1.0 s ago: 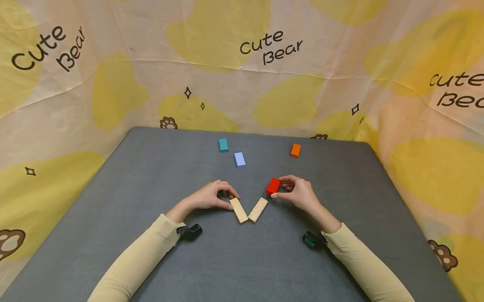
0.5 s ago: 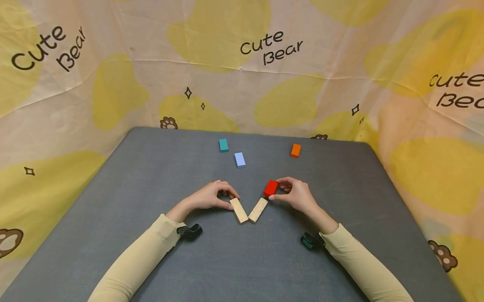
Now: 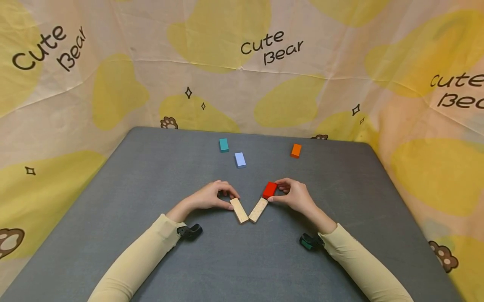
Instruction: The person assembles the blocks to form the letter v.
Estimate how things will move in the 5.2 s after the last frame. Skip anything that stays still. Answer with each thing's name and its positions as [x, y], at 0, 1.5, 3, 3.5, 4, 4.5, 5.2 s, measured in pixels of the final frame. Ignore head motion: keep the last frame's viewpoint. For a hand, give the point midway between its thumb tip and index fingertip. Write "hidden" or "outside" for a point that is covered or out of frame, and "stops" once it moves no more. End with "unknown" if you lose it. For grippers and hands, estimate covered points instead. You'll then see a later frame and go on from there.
right hand: [269, 192] [270, 194] [271, 194] [271, 193] [272, 191] [279, 175] [292, 155]

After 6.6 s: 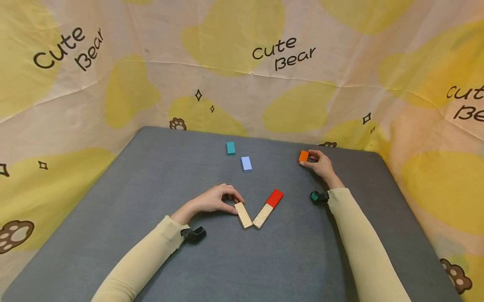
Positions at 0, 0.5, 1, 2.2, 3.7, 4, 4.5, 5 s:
orange block: [303, 156] [304, 157] [304, 157] [305, 161] [297, 170] [295, 173] [294, 176] [291, 178]
right hand: [303, 156] [303, 157] [304, 157] [304, 162] [295, 171] [294, 174] [293, 177] [290, 179]

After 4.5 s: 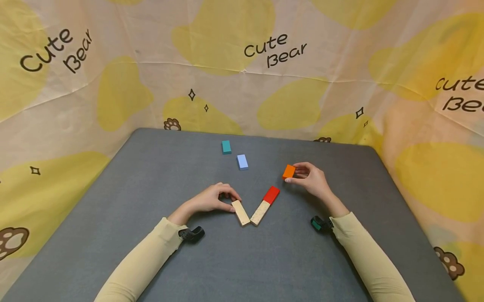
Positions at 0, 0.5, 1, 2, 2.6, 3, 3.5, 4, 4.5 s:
orange block: [289, 172] [286, 174] [284, 177] [281, 179] stops
right hand: [288, 173] [286, 176] [284, 178] [280, 180] stops

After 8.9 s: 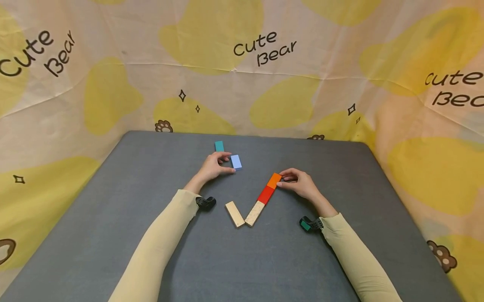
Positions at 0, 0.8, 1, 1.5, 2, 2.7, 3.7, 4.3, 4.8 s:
light blue block: [236, 162] [236, 161] [236, 161] [234, 162] [229, 164] [224, 169] [221, 177] [219, 180] [219, 184]
left hand: [230, 162] [231, 163] [231, 163] [229, 163] [224, 165] [218, 170] [216, 179] [213, 183] [213, 186]

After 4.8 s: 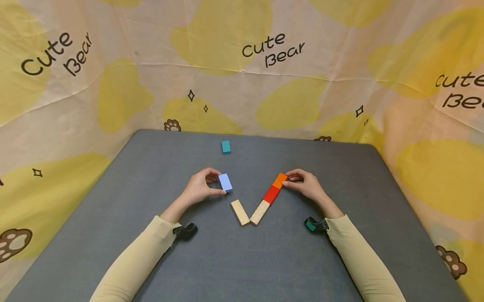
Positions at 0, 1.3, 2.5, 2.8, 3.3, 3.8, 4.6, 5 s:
light blue block: [225, 182] [228, 188] [230, 191] stops
left hand: [220, 184] [223, 191] [225, 193] stops

